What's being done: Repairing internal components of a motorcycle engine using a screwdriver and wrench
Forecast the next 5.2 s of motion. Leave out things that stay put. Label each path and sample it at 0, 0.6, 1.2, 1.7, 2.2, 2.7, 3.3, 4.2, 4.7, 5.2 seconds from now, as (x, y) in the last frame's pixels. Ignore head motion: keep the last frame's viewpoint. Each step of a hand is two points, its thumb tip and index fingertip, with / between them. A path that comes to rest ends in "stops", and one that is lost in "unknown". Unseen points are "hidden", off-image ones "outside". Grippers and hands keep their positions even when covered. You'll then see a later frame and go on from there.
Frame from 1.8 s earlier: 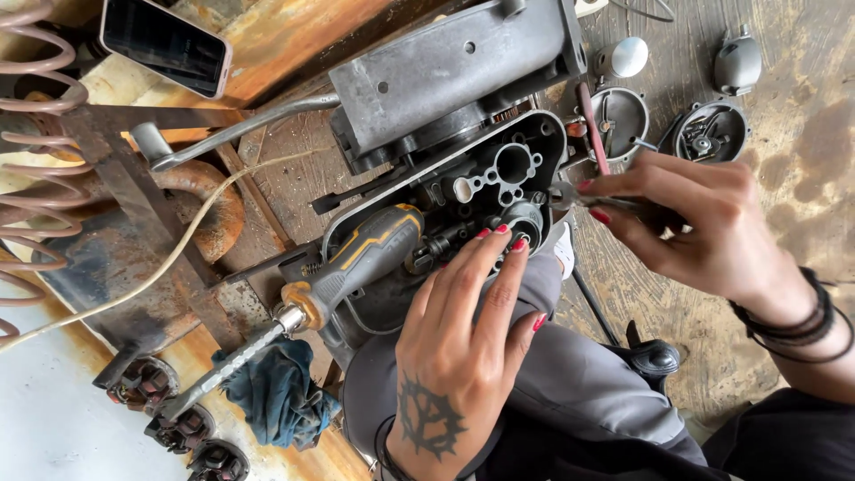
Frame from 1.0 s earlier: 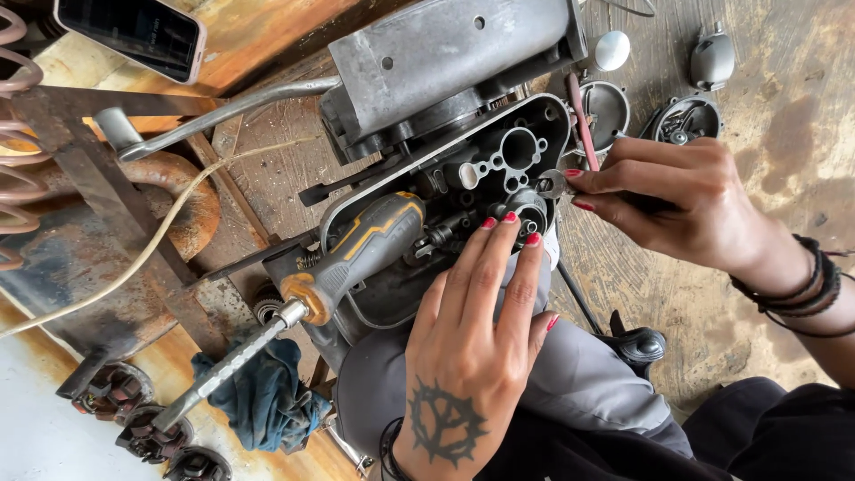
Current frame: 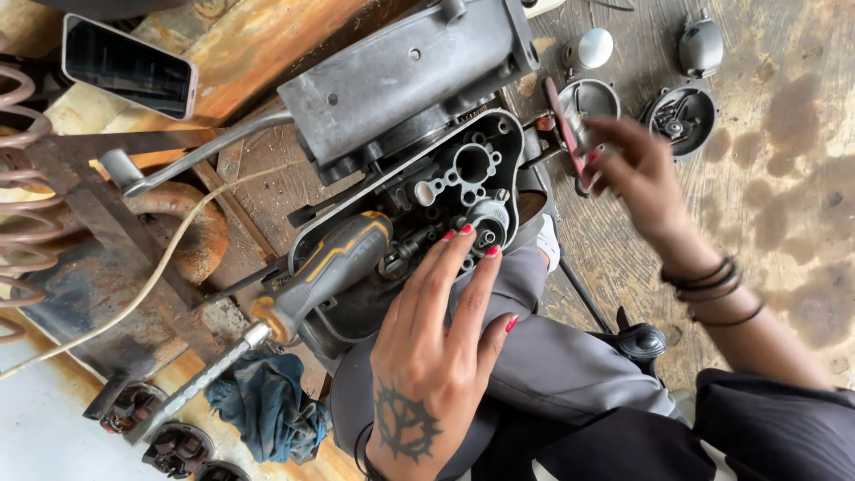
black and orange screwdriver: (297, 297) (297, 297) (472, 287) (828, 282) (707, 288) (702, 208) (621, 251) (676, 240) (649, 257) (633, 245)
small silver combination wrench: (511, 262) (426, 390) (191, 462) (371, 222) (392, 148) (434, 176) (436, 165) (436, 168) (441, 165) (449, 164)
left hand: (515, 310)/(496, 251) (431, 354)/(474, 325) (148, 458)/(181, 420) (448, 230)/(433, 175) (427, 143)/(387, 125) (448, 175)/(415, 190) (453, 163)/(416, 190) (451, 163)/(416, 192) (455, 164)/(421, 178) (452, 164)/(425, 169)
right hand: (594, 155)/(585, 123) (590, 479)/(592, 438) (494, 396)/(488, 228) outside outside/(780, 194) outside/(760, 128) (665, 199)/(675, 162) (828, 186)/(741, 156) (793, 237)/(664, 208) (790, 221)/(714, 189)

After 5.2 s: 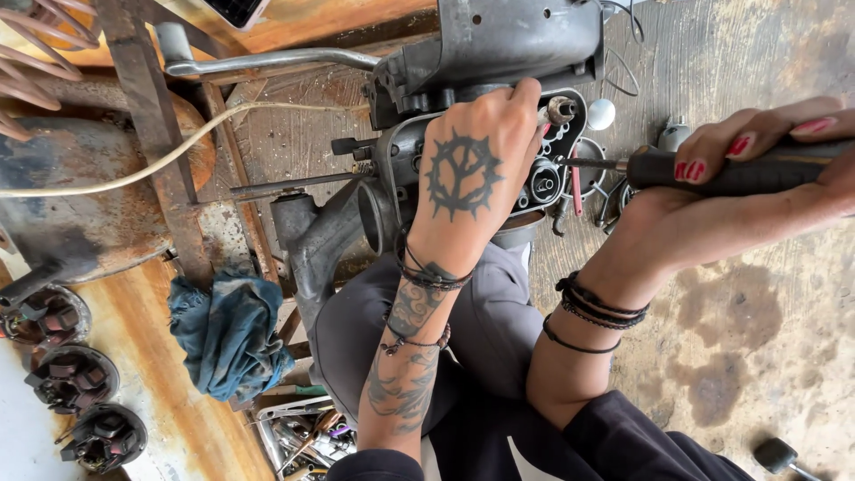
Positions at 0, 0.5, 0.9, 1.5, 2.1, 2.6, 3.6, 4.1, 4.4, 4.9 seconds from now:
black and orange screwdriver: (728, 171) (738, 169) (753, 173) (718, 144) (739, 135) (755, 158) (760, 140) (730, 136) (728, 120) (780, 134)
small silver combination wrench: (540, 119) (543, 113) (543, 114) (543, 111) (545, 114) (546, 115) (528, 112) (529, 126) (530, 128) (535, 136)
left hand: (539, 122)/(520, 116) (543, 119)/(519, 120) (544, 118)/(519, 119) (544, 117)/(519, 120) (543, 114)/(521, 119) (546, 121)/(521, 124) (550, 113)/(526, 116) (545, 127)/(533, 126) (543, 128)/(530, 127) (544, 139)/(537, 128)
right hand: outside/(788, 146) (839, 141)/(760, 150) outside/(795, 143) (786, 93)/(782, 80) (818, 76)/(761, 100) outside/(801, 145) (853, 92)/(797, 57) (825, 115)/(753, 82) (847, 89)/(840, 68) outside

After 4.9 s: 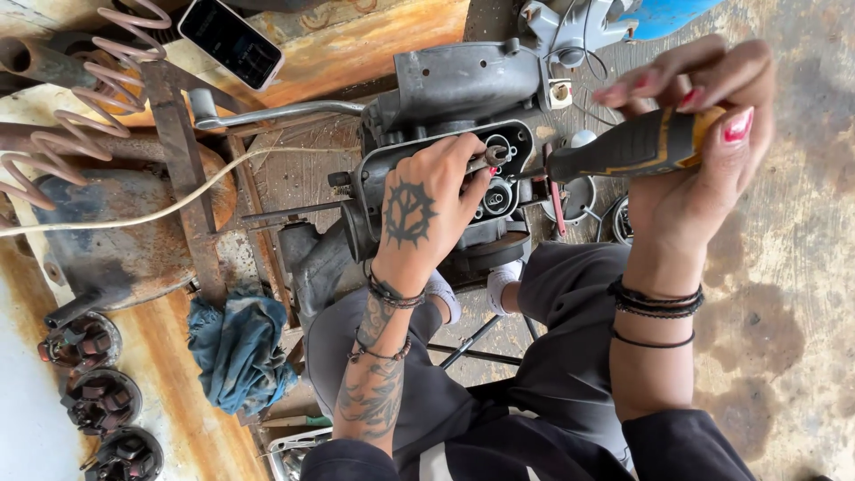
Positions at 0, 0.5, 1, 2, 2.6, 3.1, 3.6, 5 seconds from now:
black and orange screwdriver: (621, 148) (615, 139) (627, 132) (614, 130) (624, 134) (619, 126) (616, 126) (624, 120)
right hand: (726, 123)/(697, 105) (740, 117)/(710, 93) (725, 116)/(720, 81) (709, 128)/(708, 73) (737, 122)/(758, 46) (739, 101)/(726, 58) (705, 108)/(725, 59) (692, 122)/(714, 67)

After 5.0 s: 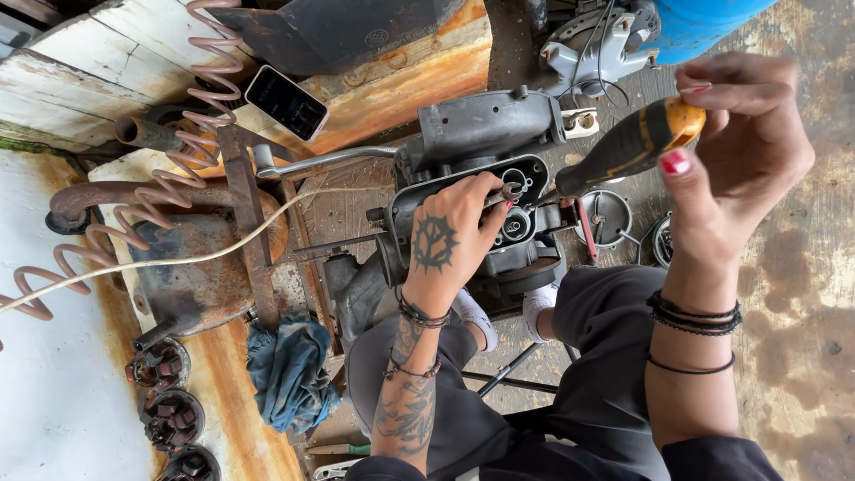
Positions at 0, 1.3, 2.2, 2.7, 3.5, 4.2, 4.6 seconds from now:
right hand: (672, 151)/(692, 102) (674, 161)/(698, 116) (691, 143)/(695, 107) (664, 156)/(697, 110) (650, 172)/(680, 95) (671, 156)/(707, 102) (668, 151)/(689, 98)

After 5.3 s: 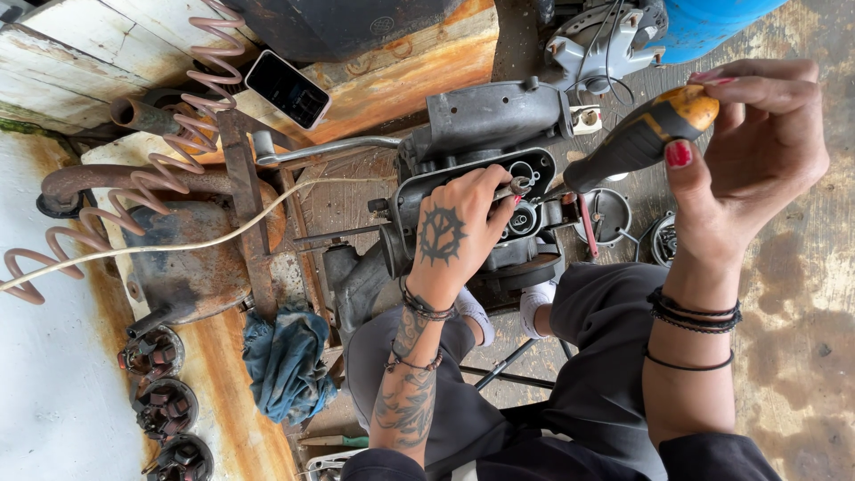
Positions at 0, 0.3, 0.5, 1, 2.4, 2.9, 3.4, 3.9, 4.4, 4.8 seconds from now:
black and orange screwdriver: (627, 146) (630, 148) (635, 138) (653, 185) (709, 175) (653, 173) (640, 167) (653, 166) stops
small silver combination wrench: (502, 192) (502, 192) (502, 192) (571, 187) (615, 192) (581, 184) (559, 182) (545, 175) (511, 156) (505, 153)
left hand: (512, 196)/(505, 186) (512, 196)/(505, 186) (513, 196)/(505, 185) (589, 150)/(619, 92) (669, 202)/(648, 165) (631, 200)/(633, 147) (615, 190)/(602, 144) (605, 190)/(592, 138) (556, 149)/(536, 157) (548, 143)/(529, 158)
right hand: (679, 147)/(719, 97) (678, 148)/(731, 102) (704, 129)/(720, 74) (721, 177)/(684, 67) (695, 183)/(721, 141) (680, 156)/(702, 130) (644, 178)/(666, 113) (673, 175)/(677, 105) (663, 166)/(674, 107) (668, 169)/(678, 108)

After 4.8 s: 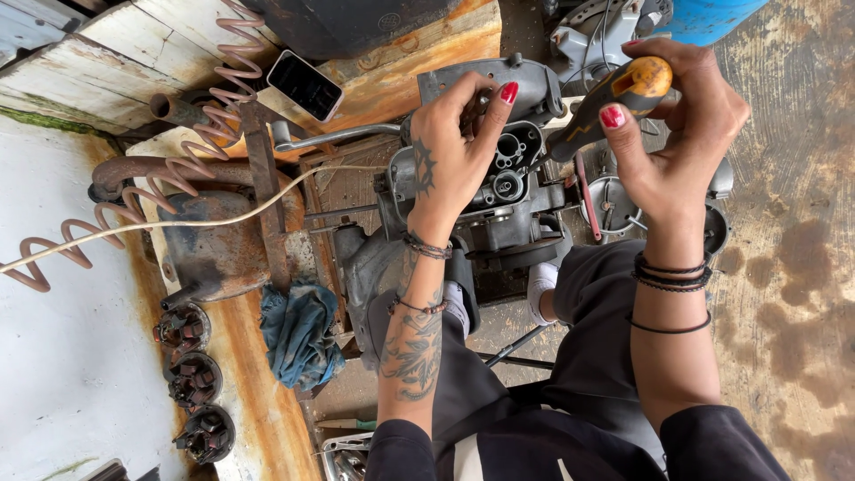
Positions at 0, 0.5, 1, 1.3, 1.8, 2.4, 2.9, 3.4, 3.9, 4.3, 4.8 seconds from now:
right hand: (612, 104)/(628, 54) (606, 107)/(628, 54) (607, 110)/(632, 59) (605, 109)/(630, 60) (606, 108)/(631, 63) (606, 113)/(633, 63) (605, 111)/(637, 63) (597, 117)/(621, 58) (629, 107)/(653, 57) (643, 100)/(665, 61) (665, 92)/(679, 52)

